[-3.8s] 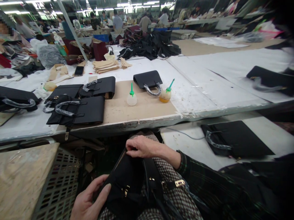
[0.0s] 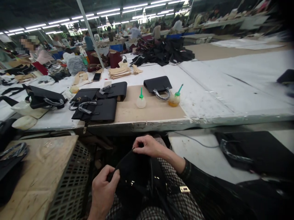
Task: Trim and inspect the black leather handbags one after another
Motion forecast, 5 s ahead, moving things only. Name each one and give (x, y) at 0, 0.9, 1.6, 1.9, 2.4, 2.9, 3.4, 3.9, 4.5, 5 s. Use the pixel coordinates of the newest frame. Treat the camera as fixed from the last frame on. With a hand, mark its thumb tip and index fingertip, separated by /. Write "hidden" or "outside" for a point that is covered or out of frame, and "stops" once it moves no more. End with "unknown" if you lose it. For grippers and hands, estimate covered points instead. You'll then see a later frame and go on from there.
black leather handbag with gold hardware: (140, 182) (144, 173) (146, 169) (147, 170) (147, 170) (148, 168) (148, 168) (141, 164) (142, 171) (146, 170)
left hand: (120, 170)/(117, 180) (139, 151)/(134, 151) (142, 149)/(142, 147) (142, 149)/(142, 147) (143, 150)/(144, 147) (146, 147)/(149, 149) (144, 148)/(147, 147) (143, 151)/(146, 152) (145, 154)/(144, 151) (146, 152)/(146, 149)
right hand: (135, 151)/(136, 150) (145, 149)/(144, 145) (150, 148)/(150, 142) (150, 151)/(152, 147) (150, 146)/(153, 148) (150, 146)/(150, 141) (149, 146)/(148, 143) (150, 146)/(149, 146) (152, 145)/(146, 146) (153, 150)/(154, 147)

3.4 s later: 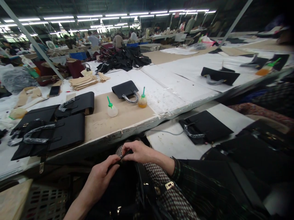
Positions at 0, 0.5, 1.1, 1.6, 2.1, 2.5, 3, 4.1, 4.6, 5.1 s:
black leather handbag with gold hardware: (125, 188) (116, 187) (117, 198) (123, 192) (126, 190) (125, 188) (126, 186) (128, 187) stops
left hand: (117, 166)/(121, 163) (116, 170)/(120, 169) (118, 173)/(117, 169) (120, 169)/(120, 165) (120, 168)/(121, 162) (119, 167)/(120, 158) (123, 159)/(124, 156) (122, 163)/(124, 164) (122, 164)/(119, 162) (123, 165)/(126, 159)
right hand: (123, 159)/(121, 156) (123, 161)/(122, 161) (123, 161)/(118, 163) (128, 163)/(127, 159) (128, 155)/(130, 157) (128, 155)/(130, 156) (128, 155)/(130, 156) (132, 159)/(125, 157) (130, 163)/(127, 162) (127, 159)/(127, 158)

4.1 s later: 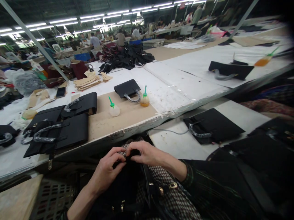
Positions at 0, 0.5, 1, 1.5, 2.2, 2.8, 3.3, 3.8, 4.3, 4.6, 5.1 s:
black leather handbag with gold hardware: (129, 186) (128, 189) (129, 187) (128, 188) (132, 183) (130, 183) (128, 189) (128, 190) (127, 185) (127, 198) (137, 201)
left hand: (124, 162)/(126, 163) (123, 164)/(121, 162) (125, 164)/(128, 159) (123, 163)/(127, 159) (126, 158)/(128, 161) (125, 162)/(130, 158) (123, 167)/(126, 171) (127, 163)/(124, 161) (132, 156)/(130, 154) (130, 162)/(133, 163) (127, 184)/(129, 183)
right hand: (134, 159)/(127, 156) (132, 163)/(128, 161) (129, 159)/(129, 158) (130, 158)/(129, 160) (134, 154)/(134, 154) (131, 154)/(131, 155) (129, 157)/(132, 158) (128, 159)/(134, 152) (139, 187)/(142, 149) (154, 193)/(147, 155) (163, 190)/(155, 189)

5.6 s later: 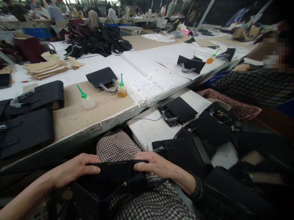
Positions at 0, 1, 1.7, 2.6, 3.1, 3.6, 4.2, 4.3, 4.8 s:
black leather handbag with gold hardware: (110, 186) (112, 186) (109, 191) (114, 189) (114, 182) (114, 180) (114, 179) (114, 177) (121, 179)
left hand: (102, 170)/(101, 177) (106, 169)/(113, 167) (106, 166)/(109, 169) (109, 166)/(111, 169) (101, 159)/(101, 164) (103, 158)/(104, 162) (102, 158)/(102, 164) (102, 158)/(102, 163) (99, 166)/(102, 165)
right hand: (136, 168)/(134, 170) (133, 165)/(131, 167) (107, 168)/(116, 168) (123, 169)/(119, 166) (114, 162)/(121, 165) (106, 157)/(109, 159) (123, 156)/(125, 158) (119, 152)/(122, 156) (115, 163)/(114, 164)

